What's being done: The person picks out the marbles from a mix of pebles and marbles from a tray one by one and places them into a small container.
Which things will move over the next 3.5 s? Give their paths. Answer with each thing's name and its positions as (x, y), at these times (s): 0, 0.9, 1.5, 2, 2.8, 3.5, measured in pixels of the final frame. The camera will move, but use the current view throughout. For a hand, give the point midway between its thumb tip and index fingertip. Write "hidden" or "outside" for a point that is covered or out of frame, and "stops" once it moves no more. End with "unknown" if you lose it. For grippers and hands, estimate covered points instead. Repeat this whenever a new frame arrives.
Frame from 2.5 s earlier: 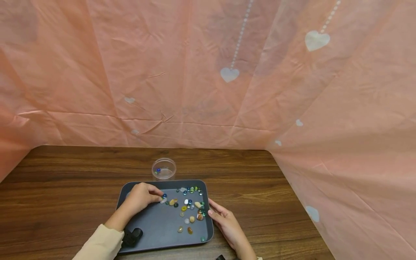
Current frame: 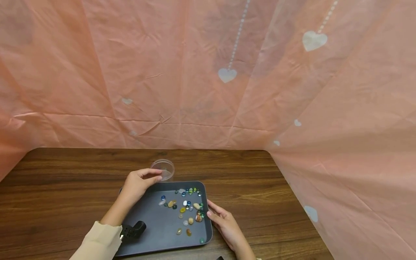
blue glass marble: (163, 197) (163, 197) (164, 197) (165, 197) (157, 176) hidden
left hand: (167, 175) (170, 193) (170, 197) (170, 196) (162, 176) (168, 166)

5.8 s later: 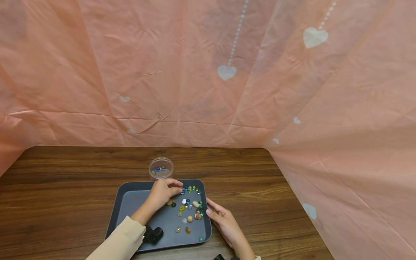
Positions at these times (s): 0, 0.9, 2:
teal-blue glass marble: (183, 193) hidden (167, 163)

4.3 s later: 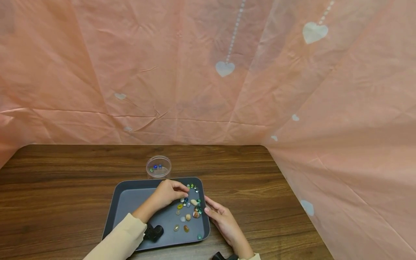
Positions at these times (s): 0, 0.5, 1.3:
dark blue glass marble: (186, 199) (187, 198) (185, 190)

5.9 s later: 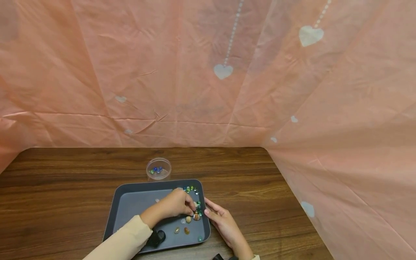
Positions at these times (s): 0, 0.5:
dark clear glass marble: (194, 213) (191, 200)
left hand: (198, 213) (195, 202)

